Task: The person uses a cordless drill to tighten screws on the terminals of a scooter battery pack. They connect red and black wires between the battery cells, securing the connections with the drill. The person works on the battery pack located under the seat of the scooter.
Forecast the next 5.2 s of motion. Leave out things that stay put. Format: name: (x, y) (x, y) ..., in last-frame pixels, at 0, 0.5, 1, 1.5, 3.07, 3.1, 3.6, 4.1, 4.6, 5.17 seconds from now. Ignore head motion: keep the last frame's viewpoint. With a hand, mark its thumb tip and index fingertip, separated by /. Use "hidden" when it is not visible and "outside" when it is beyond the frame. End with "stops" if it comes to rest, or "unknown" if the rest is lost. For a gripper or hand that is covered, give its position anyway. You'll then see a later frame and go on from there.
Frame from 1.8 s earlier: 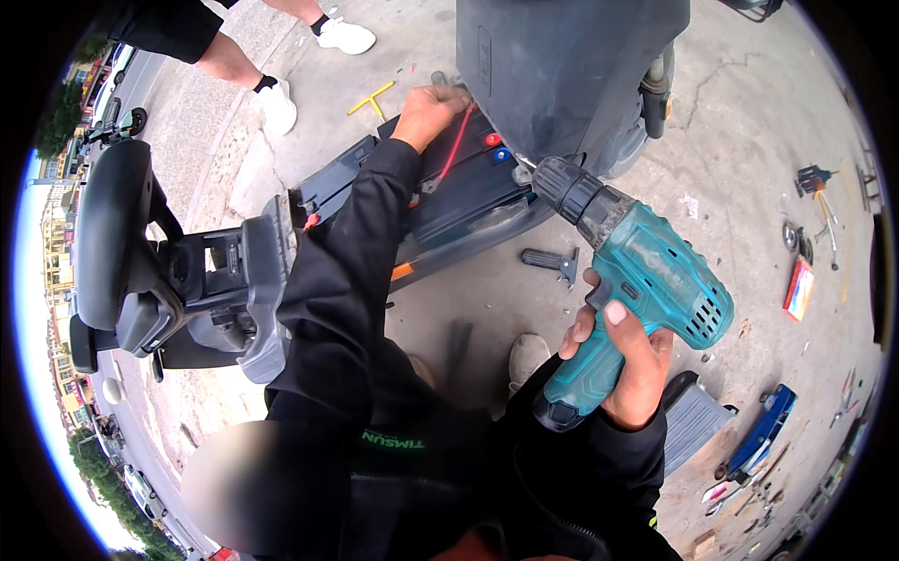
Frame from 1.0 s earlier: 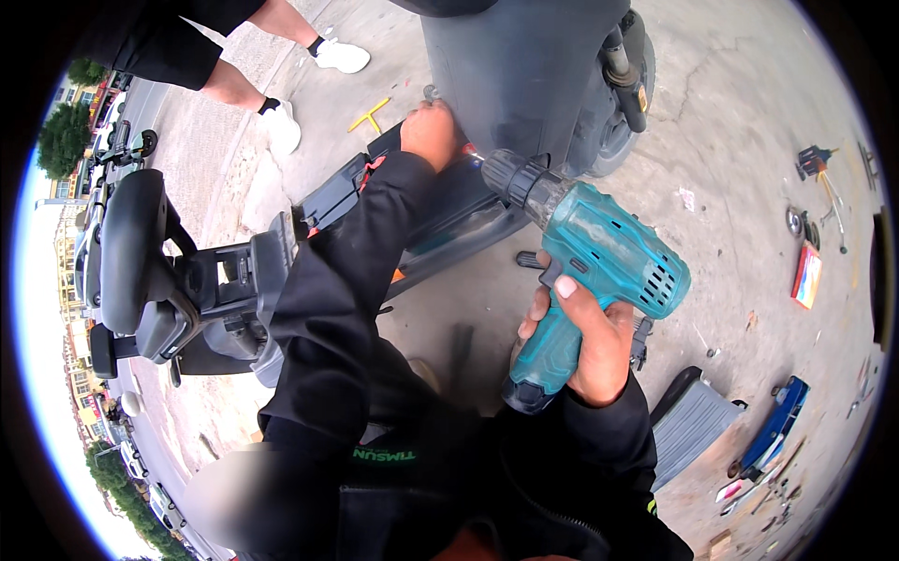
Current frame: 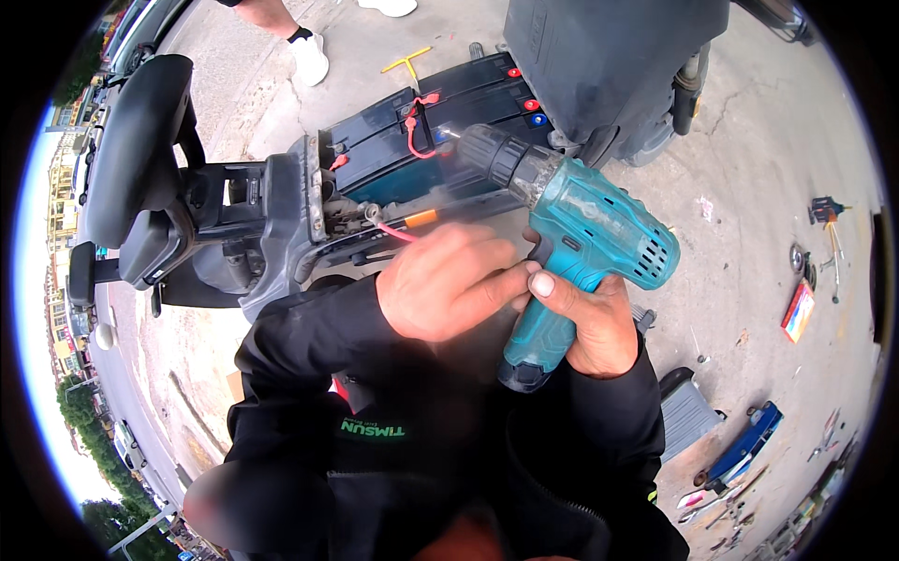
teal cordless drill: (579, 224) (558, 222) (521, 206) (474, 191) (500, 222) (503, 220) (499, 145) (452, 67) (451, 65) (432, 68)
red battery jumper wire: (403, 236) (427, 194) (396, 177) (390, 163) (363, 100) (366, 100) (409, 83) (437, 84) stops
left hand: (500, 287)/(528, 263) (440, 278)/(438, 250) (437, 217)/(462, 209) (427, 211)/(444, 196) (404, 139)/(414, 131) (406, 139)/(415, 132) (428, 113)/(440, 130) (455, 114)/(463, 121) (455, 118)/(453, 122) (443, 118)/(441, 111)
right hand: (540, 281)/(543, 224) (498, 265)/(520, 210) (468, 237)/(476, 200) (444, 217)/(450, 190) (470, 254)/(479, 224) (472, 255)/(479, 225) (484, 187)/(487, 153) (473, 106)/(487, 97) (472, 101)/(489, 92) (466, 99)/(476, 90)

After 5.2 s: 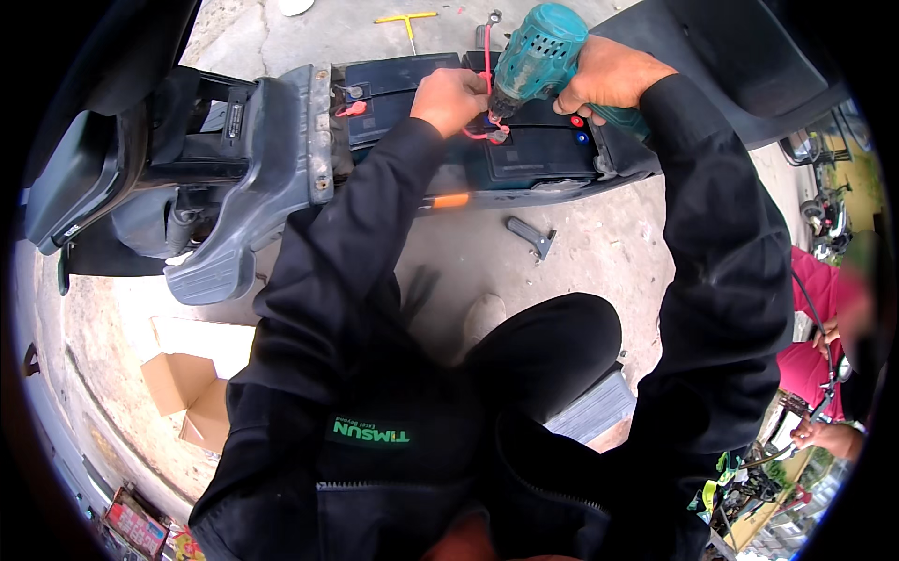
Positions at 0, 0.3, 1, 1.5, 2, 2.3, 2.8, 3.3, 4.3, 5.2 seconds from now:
teal cordless drill: (539, 59) (543, 61) (522, 53) (526, 54) (534, 59) (536, 60) (535, 62) (527, 58) (524, 57) (664, 265)
red battery jumper wire: (487, 60) (499, 71) (523, 96) hidden hidden hidden hidden (517, 97) (522, 91) (555, 85)
left hand: (486, 100)/(480, 90) (488, 99)/(495, 91) (486, 119)/(479, 107) (479, 120)/(481, 105) (480, 122)/(480, 106) (485, 122)/(493, 105) (478, 120)/(483, 105) (478, 119)/(484, 102) (475, 114)/(502, 100) (550, 83)/(545, 71)
right hand: (565, 106)/(572, 100) (566, 107)/(576, 103) (549, 98)/(559, 95) (556, 105)/(568, 105) (567, 107)/(577, 109) (571, 107)/(581, 110) (570, 109)/(580, 111) (570, 109)/(575, 106) (566, 100)/(574, 91) (657, 292)/(670, 271)

